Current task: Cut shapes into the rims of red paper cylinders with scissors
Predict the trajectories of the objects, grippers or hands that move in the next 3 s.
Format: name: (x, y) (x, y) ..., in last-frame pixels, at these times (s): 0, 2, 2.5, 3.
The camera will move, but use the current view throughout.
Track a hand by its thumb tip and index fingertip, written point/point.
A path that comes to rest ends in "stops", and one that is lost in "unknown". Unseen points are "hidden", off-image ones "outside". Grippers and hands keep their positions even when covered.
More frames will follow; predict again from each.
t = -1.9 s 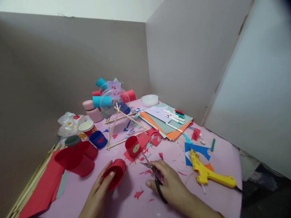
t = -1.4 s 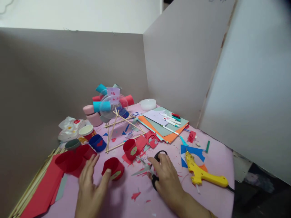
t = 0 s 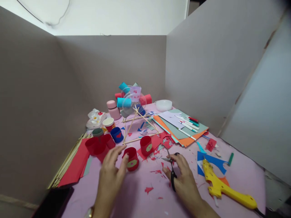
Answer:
red paper cylinder with green flower: (131, 159) hidden (156, 165) hidden
black-handled scissors: (172, 163) (166, 166) stops
right hand: (166, 167)/(166, 158) (166, 165)/(155, 167) (169, 161)/(155, 169) (165, 169)/(157, 170)

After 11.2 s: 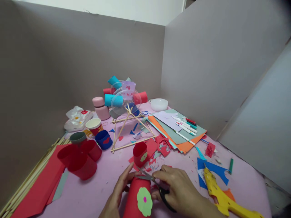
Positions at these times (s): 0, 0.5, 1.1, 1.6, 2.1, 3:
right hand: (156, 193)/(151, 185) (154, 194)/(161, 194) (155, 194)/(154, 190) (155, 194)/(147, 177) (154, 196)/(152, 189) (154, 193)/(149, 178)

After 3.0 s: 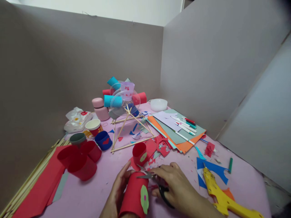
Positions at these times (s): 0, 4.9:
right hand: (153, 193)/(148, 178) (155, 204)/(158, 192)

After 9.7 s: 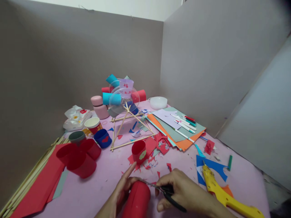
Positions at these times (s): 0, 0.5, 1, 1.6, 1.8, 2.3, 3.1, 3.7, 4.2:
red paper cylinder with green flower: hidden (123, 185) (118, 183) (110, 180) stops
black-handled scissors: (160, 189) (159, 174) (156, 175) (156, 170) (159, 169) (162, 158) (163, 156) (161, 162) (160, 164)
right hand: (156, 216)/(163, 204) (152, 188)/(153, 181) (149, 188)/(150, 180) (159, 171)/(154, 159) (167, 170)/(157, 162) (171, 160)/(160, 152) (172, 162)/(162, 151) (171, 163)/(159, 157) (170, 164)/(157, 159)

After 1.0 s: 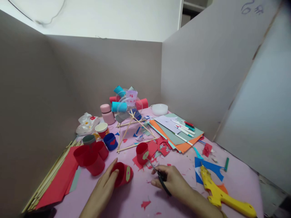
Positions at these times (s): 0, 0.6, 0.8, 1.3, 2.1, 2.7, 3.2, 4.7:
red paper cylinder with green flower: (126, 175) (121, 170) stops
black-handled scissors: (158, 173) (157, 167) (160, 166) (163, 157) (164, 155) (162, 159) (161, 161) (171, 161)
right hand: (152, 183)/(153, 178) (160, 168)/(155, 157) (167, 167)/(158, 159) (171, 159)/(161, 151) (172, 161)/(162, 150) (170, 161)/(160, 155) (169, 162)/(158, 157) (162, 161)/(162, 159)

